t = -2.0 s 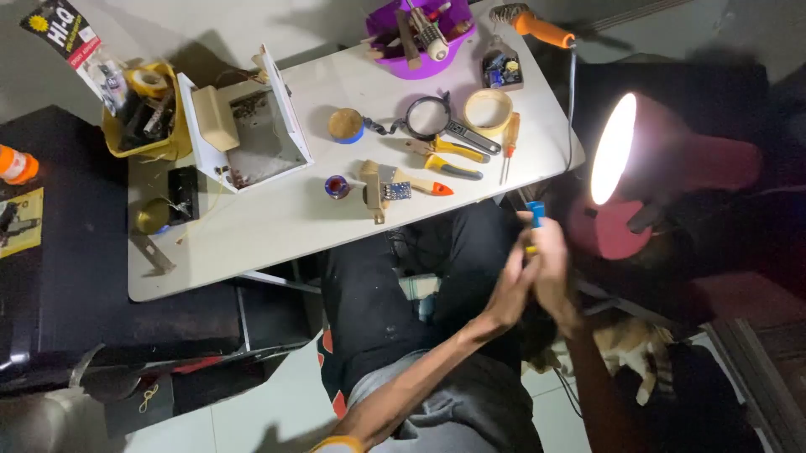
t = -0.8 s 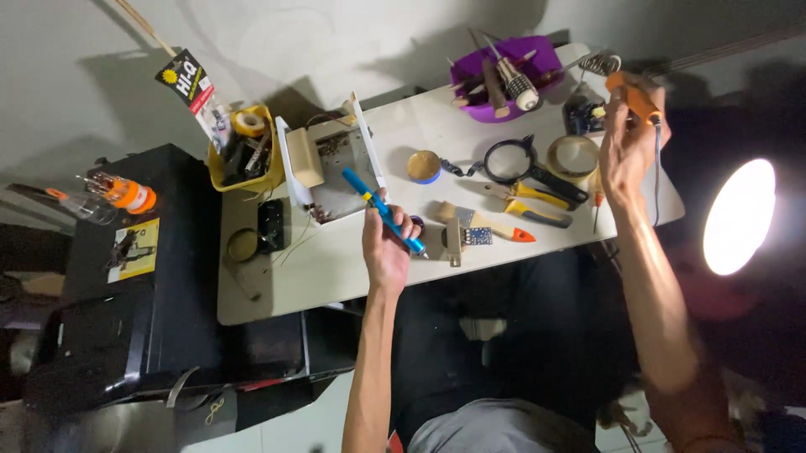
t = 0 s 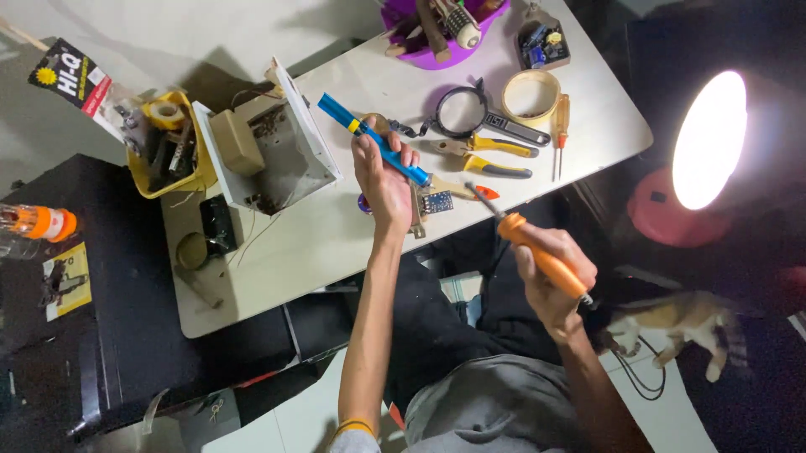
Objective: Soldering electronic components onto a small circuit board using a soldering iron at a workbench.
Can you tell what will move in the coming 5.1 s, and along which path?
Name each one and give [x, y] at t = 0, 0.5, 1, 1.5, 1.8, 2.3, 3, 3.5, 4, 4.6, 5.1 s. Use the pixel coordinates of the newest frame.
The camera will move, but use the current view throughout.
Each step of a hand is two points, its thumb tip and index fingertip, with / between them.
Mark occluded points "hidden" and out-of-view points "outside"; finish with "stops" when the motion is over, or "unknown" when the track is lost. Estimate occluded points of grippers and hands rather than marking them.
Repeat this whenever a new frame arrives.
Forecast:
orange soldering iron: [526, 242] [510, 250] [502, 249] [500, 249] [497, 250] stops
right hand: [518, 243]/[523, 227] [504, 252]/[506, 239] [495, 253]/[499, 240] [493, 255]/[495, 242] [490, 260]/[492, 245] [486, 269]/[483, 254] [490, 262]/[492, 246] [491, 272]/[489, 248] [490, 272]/[489, 252] [486, 263]/[489, 244] [484, 272]/[484, 251]

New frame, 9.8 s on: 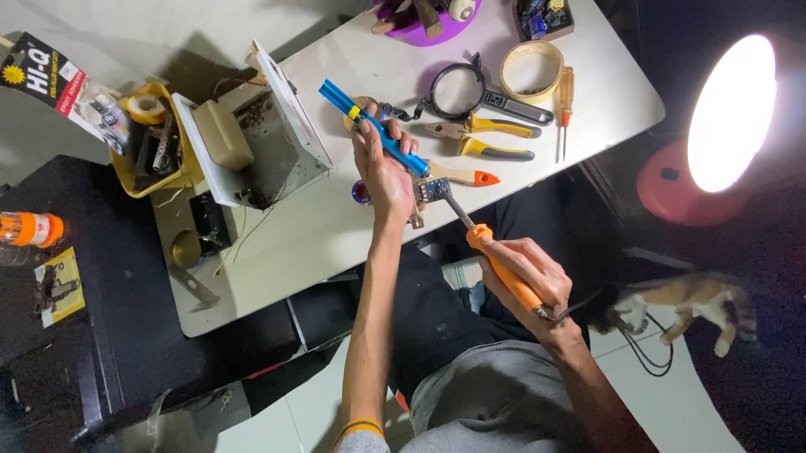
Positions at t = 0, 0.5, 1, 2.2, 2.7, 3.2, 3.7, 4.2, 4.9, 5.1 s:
blue desoldering pump: [374, 128] [374, 130] [373, 129] [373, 129] [383, 121] [470, 141] [471, 171] [468, 163] [408, 168] [395, 189]
orange soldering iron: [491, 248] [495, 247] [494, 247] [493, 247] [532, 219] [544, 159] [552, 157] [542, 166] [521, 168] [495, 166]
yellow-handled pliers: [477, 136] [477, 136] [477, 136] [477, 136] [477, 136] [477, 136] [477, 136] [477, 136] [472, 155] [458, 153]
left hand: [364, 124]/[373, 104] [363, 124]/[372, 104] [362, 124]/[371, 103] [361, 124]/[371, 106] [412, 116]/[411, 97] [475, 155]/[461, 148] [464, 181]/[464, 166] [452, 162]/[463, 153] [426, 201]/[411, 164] [417, 234]/[398, 172]
right hand: [483, 266]/[481, 244] [492, 268]/[489, 239] [488, 270]/[488, 245] [486, 261]/[485, 240] [507, 231]/[508, 217] [526, 169]/[526, 161] [526, 175]/[531, 162] [501, 185]/[525, 164] [484, 189]/[502, 162] [477, 184]/[475, 165]

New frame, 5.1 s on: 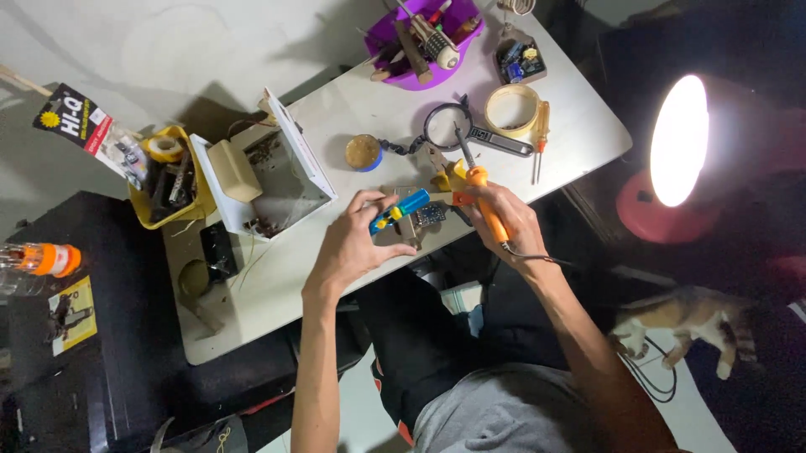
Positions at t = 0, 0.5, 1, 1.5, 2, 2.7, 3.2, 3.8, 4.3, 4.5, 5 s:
blue desoldering pump: [393, 214] [398, 218] [404, 217] [403, 214] [367, 154] [388, 147] stops
orange soldering iron: [482, 191] [477, 199] [485, 195] [487, 194] [507, 246] [495, 261] [492, 258] stops
left hand: [414, 254]/[396, 199] [417, 244]/[401, 199] [420, 238]/[403, 197] [425, 239]/[406, 198] [364, 152]/[370, 130] [381, 142]/[383, 122] stops
right hand: [467, 208]/[464, 190] [457, 214]/[461, 197] [462, 212]/[468, 192] [465, 211]/[467, 190] [499, 265]/[515, 224] [488, 268]/[493, 253] [487, 267]/[492, 250] stops

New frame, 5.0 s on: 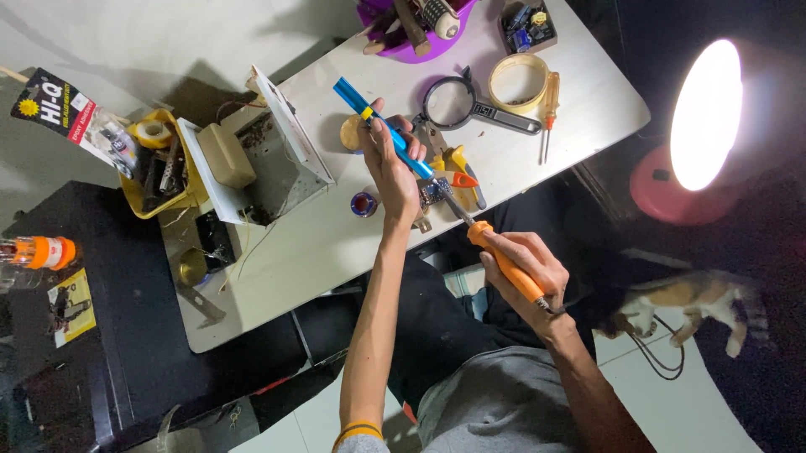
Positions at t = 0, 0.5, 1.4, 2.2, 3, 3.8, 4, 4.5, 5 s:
right hand: [486, 257]/[490, 237] [486, 254]/[489, 235] [487, 254]/[491, 234] [482, 257]/[486, 235] [493, 237]/[494, 224] [486, 247]/[489, 229] [496, 232]/[495, 214] [479, 255]/[477, 235] [487, 252]/[486, 232]

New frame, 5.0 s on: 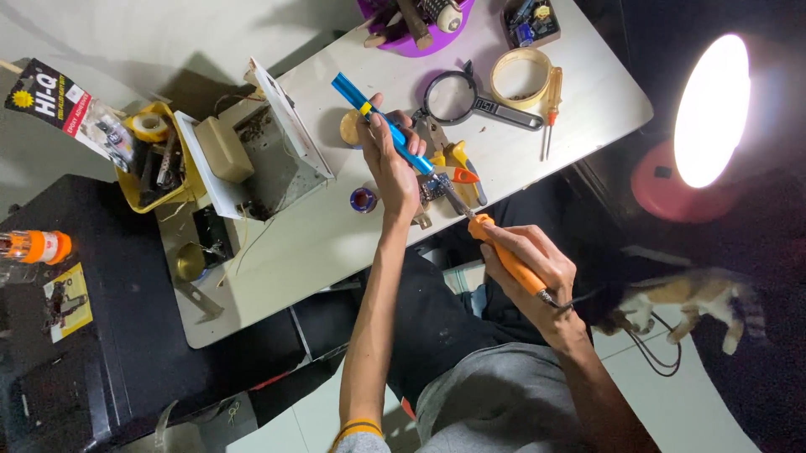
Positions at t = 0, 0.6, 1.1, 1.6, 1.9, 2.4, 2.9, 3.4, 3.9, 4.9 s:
right hand: [488, 250]/[487, 229] [486, 252]/[483, 226] [484, 254]/[483, 228] [484, 259]/[483, 230] stops

